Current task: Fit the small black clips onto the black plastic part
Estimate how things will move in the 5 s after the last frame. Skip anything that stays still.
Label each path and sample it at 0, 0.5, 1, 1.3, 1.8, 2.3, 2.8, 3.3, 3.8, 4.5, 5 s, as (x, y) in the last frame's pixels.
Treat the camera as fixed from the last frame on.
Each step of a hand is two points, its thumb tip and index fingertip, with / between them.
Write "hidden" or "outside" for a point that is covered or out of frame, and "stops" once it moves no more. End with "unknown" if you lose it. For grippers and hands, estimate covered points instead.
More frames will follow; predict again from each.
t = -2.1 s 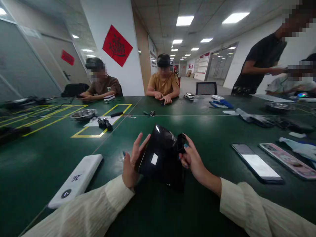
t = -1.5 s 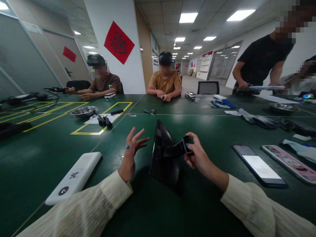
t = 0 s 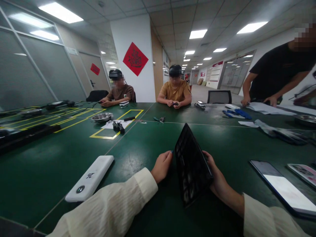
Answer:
glossy black plastic part with hinge arm: (192, 165) (193, 166) (182, 168) (182, 168) (182, 167) (183, 168) (182, 169) (183, 169) stops
left hand: (173, 151)/(172, 160) (175, 156)/(176, 162) (177, 155)/(178, 166) (177, 156)/(177, 167) (178, 157)/(180, 164) (177, 159)/(178, 164) (177, 158)/(178, 168) (179, 158)/(178, 167) (179, 159)/(176, 170) (179, 159)/(175, 165) (178, 160)/(176, 169)
right hand: (205, 157)/(202, 152) (205, 157)/(202, 152) (198, 164)/(199, 155) stops

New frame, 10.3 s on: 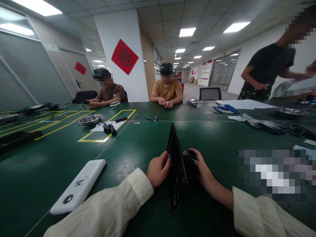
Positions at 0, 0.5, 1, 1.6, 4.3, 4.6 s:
glossy black plastic part with hinge arm: (178, 167) (175, 168) (179, 169) (180, 170) (166, 173) (166, 173)

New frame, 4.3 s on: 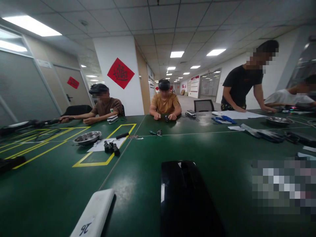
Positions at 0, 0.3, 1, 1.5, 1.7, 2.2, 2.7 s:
glossy black plastic part with hinge arm: (188, 196) (188, 196) (188, 196) (185, 191) (185, 188) (186, 190) (199, 163)

